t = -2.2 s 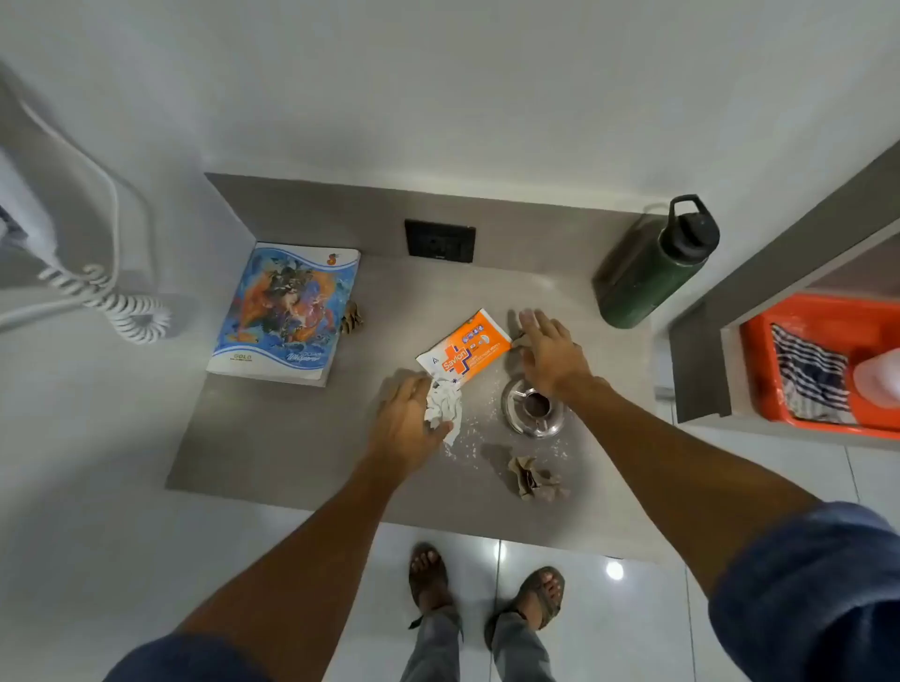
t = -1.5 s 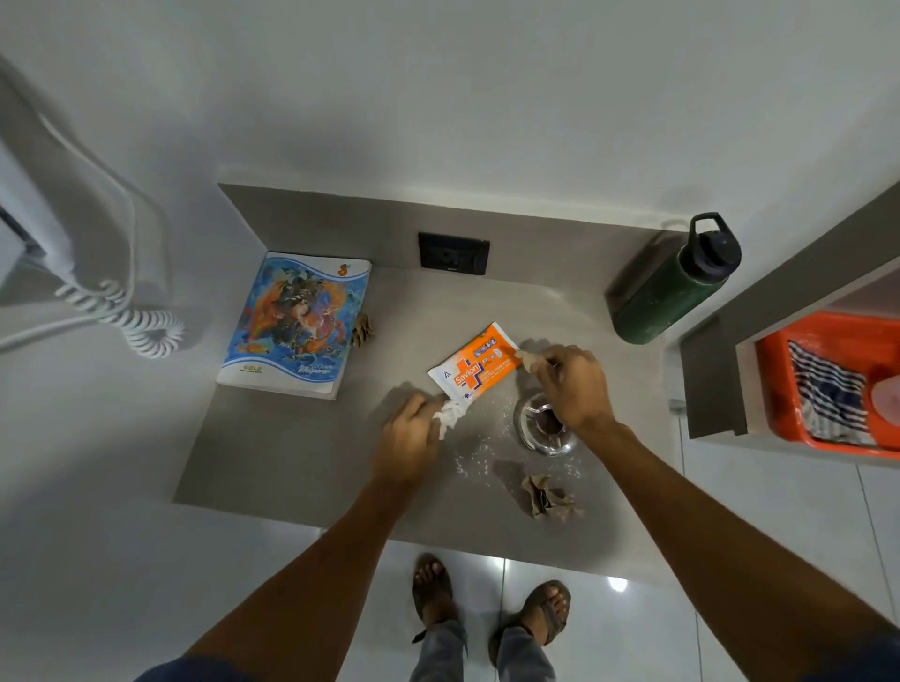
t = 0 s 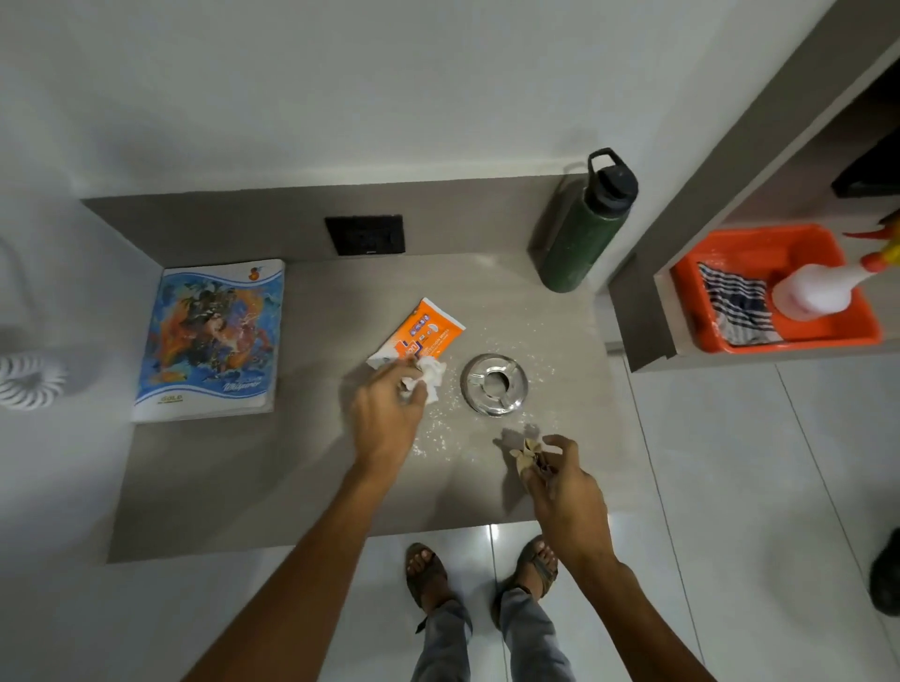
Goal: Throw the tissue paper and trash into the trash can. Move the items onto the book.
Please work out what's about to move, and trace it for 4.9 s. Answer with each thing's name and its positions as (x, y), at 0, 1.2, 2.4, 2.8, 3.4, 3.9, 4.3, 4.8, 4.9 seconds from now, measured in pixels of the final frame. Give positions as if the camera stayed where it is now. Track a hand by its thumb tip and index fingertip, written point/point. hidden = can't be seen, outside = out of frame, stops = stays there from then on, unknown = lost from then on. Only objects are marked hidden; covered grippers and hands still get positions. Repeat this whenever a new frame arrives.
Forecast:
crumpled white tissue: (427, 375) (652, 454) hidden hidden hidden hidden hidden hidden hidden
crumpled brown paper: (530, 456) (668, 486) hidden hidden hidden hidden hidden hidden hidden
orange wipes packet: (419, 336) (419, 336) (419, 336) (419, 336) (419, 335) (428, 332) (412, 328) (250, 315) (225, 312)
round steel ashtray: (494, 384) (494, 384) (494, 384) (494, 384) (487, 384) (488, 385) (482, 378) (337, 335) (311, 330)
left hand: (420, 388)/(417, 378) (637, 449)/(636, 437) (685, 440)/(670, 425) (646, 372)/(631, 361) (465, 351)/(446, 310) (436, 356)/(415, 316) (424, 356)/(399, 322) (272, 335)/(232, 310) (248, 329)/(203, 306)
right hand: (526, 466)/(547, 440) (664, 484)/(669, 488) (687, 465)/(704, 458) (635, 407)/(664, 376) (464, 416)/(497, 360) (471, 411)/(489, 349) (458, 401)/(482, 345) (310, 365)/(333, 305) (285, 360)/(304, 300)

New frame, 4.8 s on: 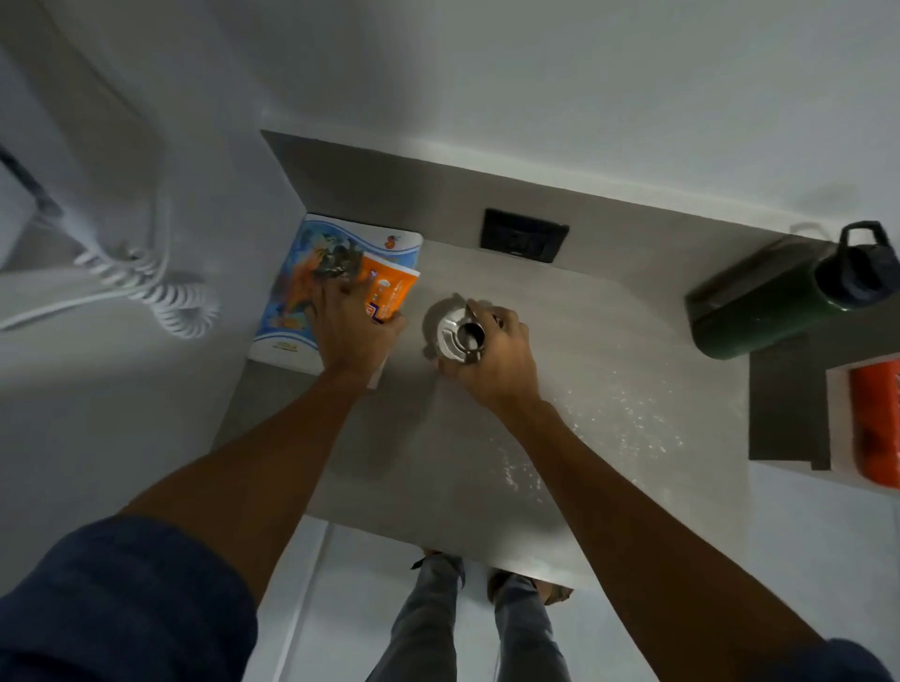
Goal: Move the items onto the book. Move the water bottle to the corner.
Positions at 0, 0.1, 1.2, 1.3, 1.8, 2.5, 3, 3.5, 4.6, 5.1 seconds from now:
orange wipes packet: (382, 287) (360, 277) (312, 284) stops
round steel ashtray: (463, 335) (439, 322) (376, 289) stops
green water bottle: (787, 302) (787, 302) (787, 302) (787, 302) (787, 302) (768, 308) (559, 250) (489, 230) (450, 239) (450, 239)
left hand: (402, 317)/(370, 280) (381, 304)/(345, 267) (386, 312)/(379, 299) (425, 331)/(415, 311) (488, 407)/(469, 357) (482, 404)/(461, 359) (475, 402)/(455, 357) (462, 397)/(456, 358) (479, 403)/(468, 361) (649, 450)/(637, 398)
right hand: (435, 363)/(473, 304) (412, 349)/(445, 290) (424, 313)/(471, 259) (470, 293)/(522, 246) (760, 340)/(803, 358) (715, 320)/(777, 307) (515, 277)/(572, 247) (454, 248)/(511, 224) (614, 369)/(654, 341) (807, 440)/(865, 420)

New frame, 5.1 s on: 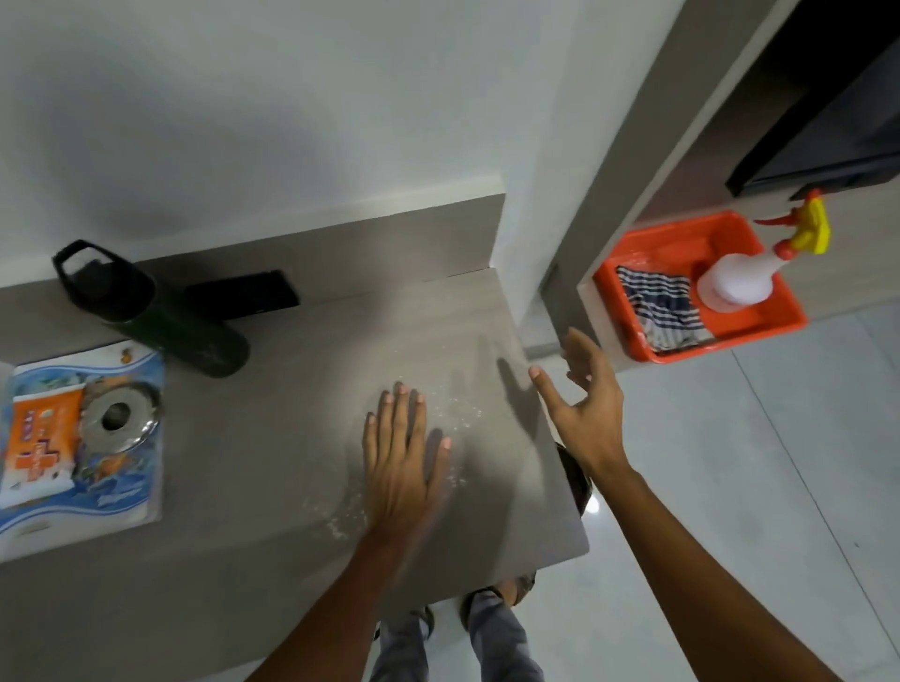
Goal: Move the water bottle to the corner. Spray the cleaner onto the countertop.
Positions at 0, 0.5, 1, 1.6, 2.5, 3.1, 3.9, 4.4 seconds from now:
spray bottle with yellow nozzle: (750, 273) (750, 273) (730, 273) (725, 278) (584, 382) (418, 577) (459, 612) (536, 607)
left hand: (439, 438)/(412, 395) (529, 408)/(501, 366) (538, 401)/(509, 359) (537, 399)/(507, 360) (481, 406)/(453, 366) (311, 470)/(276, 446) (249, 515)/(212, 488) (246, 518)/(209, 488)
right hand: (533, 369)/(570, 329) (710, 312)/(746, 303) (759, 241)/(799, 242) (788, 206)/(790, 204) (662, 298)/(653, 285) (415, 475)/(395, 481) (437, 513)/(414, 525) (482, 513)/(473, 556)

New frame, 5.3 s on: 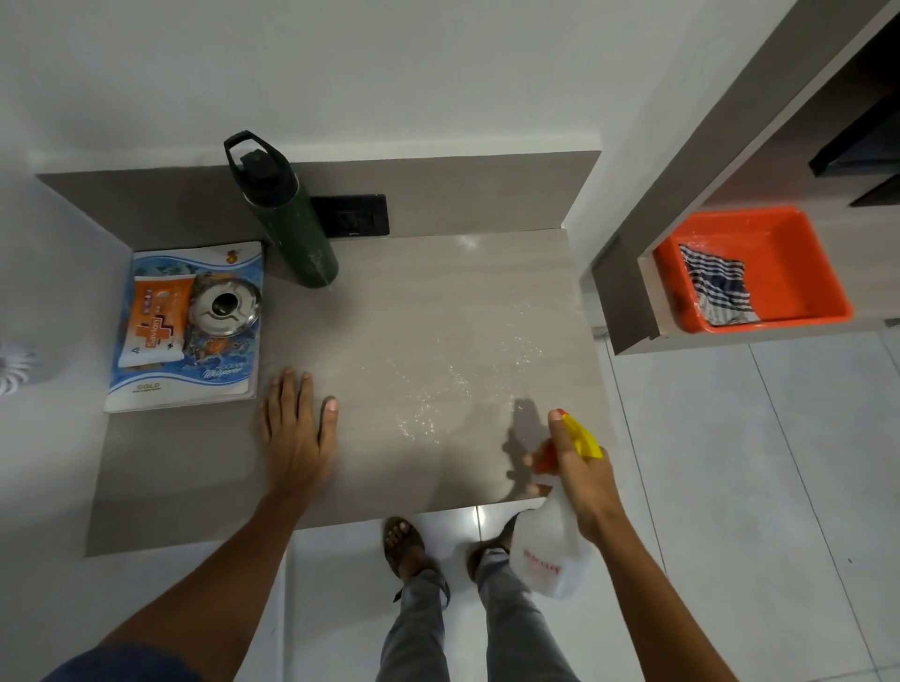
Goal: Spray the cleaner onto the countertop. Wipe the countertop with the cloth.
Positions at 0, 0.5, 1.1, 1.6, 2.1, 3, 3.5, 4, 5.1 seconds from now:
spray bottle with yellow nozzle: (551, 527) (561, 510) (585, 444) (683, 365) (797, 284) (775, 279) stops
checkered cloth: (719, 285) (719, 285) (719, 285) (719, 285) (719, 285) (719, 285) (719, 285) (705, 282) (612, 314)
left hand: (326, 403)/(300, 379) (353, 394)/(321, 372) (500, 372)/(466, 343) (587, 360)/(562, 327) (623, 364)/(589, 318) (614, 368)/(585, 318) (613, 365)/(583, 319) (608, 356)/(580, 316) (525, 354)/(498, 322)
right hand: (556, 414)/(538, 444) (586, 403)/(560, 431) (646, 351)/(612, 365) (801, 279)/(755, 281) outside/(882, 195) (849, 209)/(838, 219) (742, 273)/(760, 260) (683, 273)/(702, 248) (643, 281)/(617, 278)

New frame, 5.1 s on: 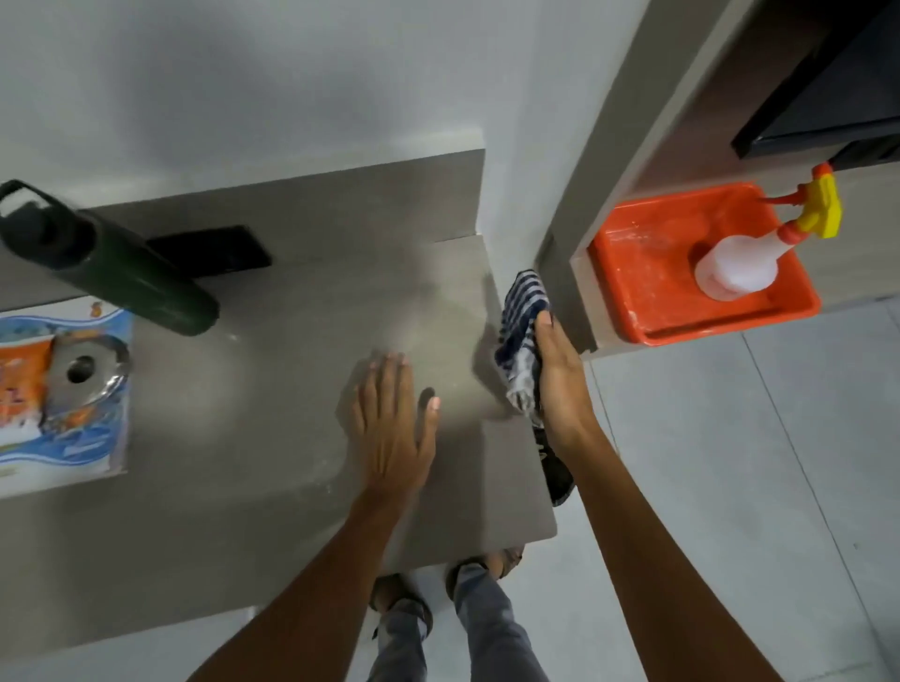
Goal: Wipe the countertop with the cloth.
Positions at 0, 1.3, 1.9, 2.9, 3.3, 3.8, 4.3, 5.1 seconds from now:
checkered cloth: (522, 342) (397, 482) (386, 362) (420, 482) (400, 394) (258, 405) (263, 481) (377, 507)
left hand: (427, 395)/(397, 358) (212, 441)/(197, 404) (213, 441)/(198, 402) (186, 481)/(161, 436) (188, 483)/(151, 437) (197, 486)/(153, 438) (175, 482)/(152, 438) (179, 479)/(153, 437)
right hand: (539, 309)/(519, 301) (354, 505)/(373, 458) (339, 363)/(367, 326) (375, 505)/(400, 454) (353, 398)/(381, 357) (214, 440)/(216, 395) (214, 522)/(211, 473) (339, 538)/(347, 484)

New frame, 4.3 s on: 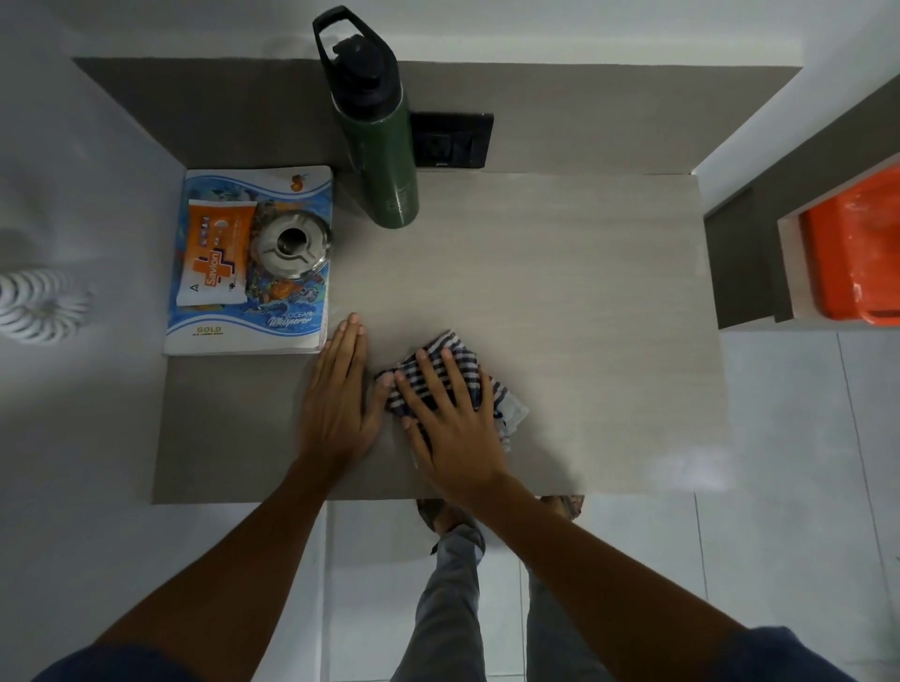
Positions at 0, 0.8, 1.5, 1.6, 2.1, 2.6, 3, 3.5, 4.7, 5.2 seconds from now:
checkered cloth: (447, 387) (559, 432) (693, 356) (677, 331) (472, 308) (617, 401) (667, 270) (477, 358) (773, 373) (897, 324)
left hand: (384, 370)/(356, 325) (384, 369)/(356, 324) (389, 372)/(356, 323) (388, 370)/(356, 323) (378, 368)/(356, 325) (389, 370)/(359, 323) (390, 370)/(359, 323) (378, 367)/(359, 325) (508, 364)/(476, 326) (687, 343)/(652, 301)
right hand: (409, 416)/(408, 369) (526, 453)/(538, 404) (659, 346)/(696, 312) (636, 320)/(673, 288) (429, 333)/(439, 287) (580, 413)/(597, 366) (629, 257)/(655, 228) (438, 381)/(443, 336) (814, 367)/(765, 351) outside/(888, 294)

